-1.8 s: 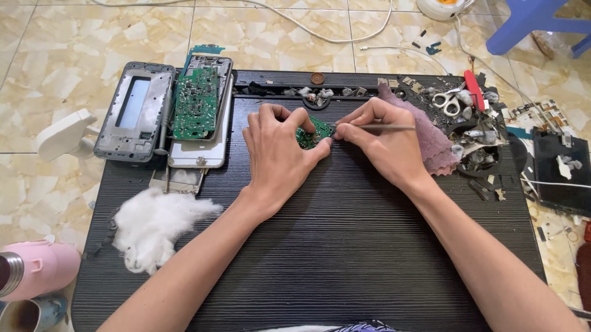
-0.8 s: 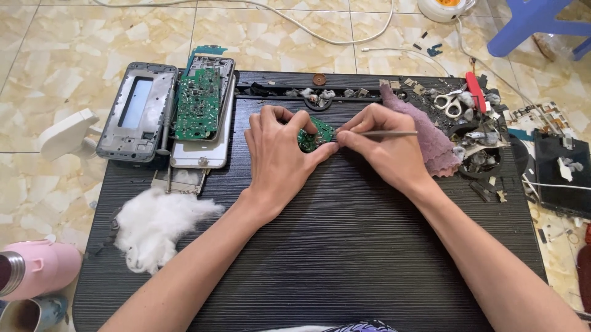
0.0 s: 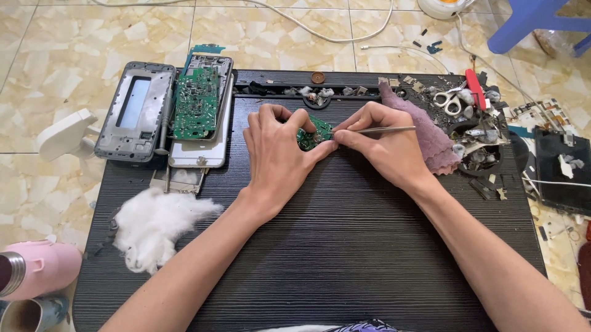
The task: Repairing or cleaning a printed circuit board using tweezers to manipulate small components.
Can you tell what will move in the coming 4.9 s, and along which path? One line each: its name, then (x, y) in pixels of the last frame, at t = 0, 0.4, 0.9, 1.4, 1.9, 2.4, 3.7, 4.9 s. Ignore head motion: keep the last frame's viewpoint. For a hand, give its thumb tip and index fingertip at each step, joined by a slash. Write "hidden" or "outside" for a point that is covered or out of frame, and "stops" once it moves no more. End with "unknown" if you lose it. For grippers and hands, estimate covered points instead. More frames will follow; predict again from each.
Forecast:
left hand: (333, 146)/(307, 134) (331, 144)/(307, 133) (332, 144)/(308, 133) (333, 145)/(313, 134) (333, 146)/(320, 103) (330, 145)/(316, 105) (330, 145)/(312, 111) (330, 144)/(316, 111)

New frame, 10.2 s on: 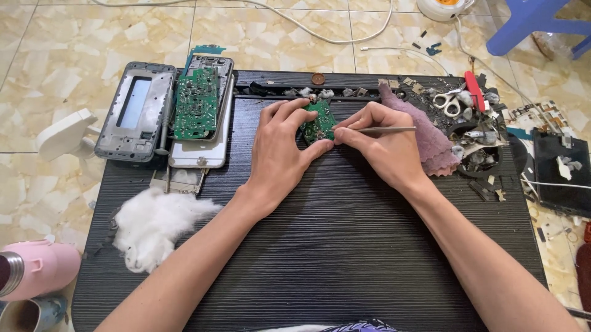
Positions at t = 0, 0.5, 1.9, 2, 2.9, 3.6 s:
right hand: (336, 135)/(348, 136) (333, 134)/(346, 134) (340, 133)/(354, 136) (338, 136)/(353, 139) (339, 137)/(355, 139) (345, 126)/(361, 128)

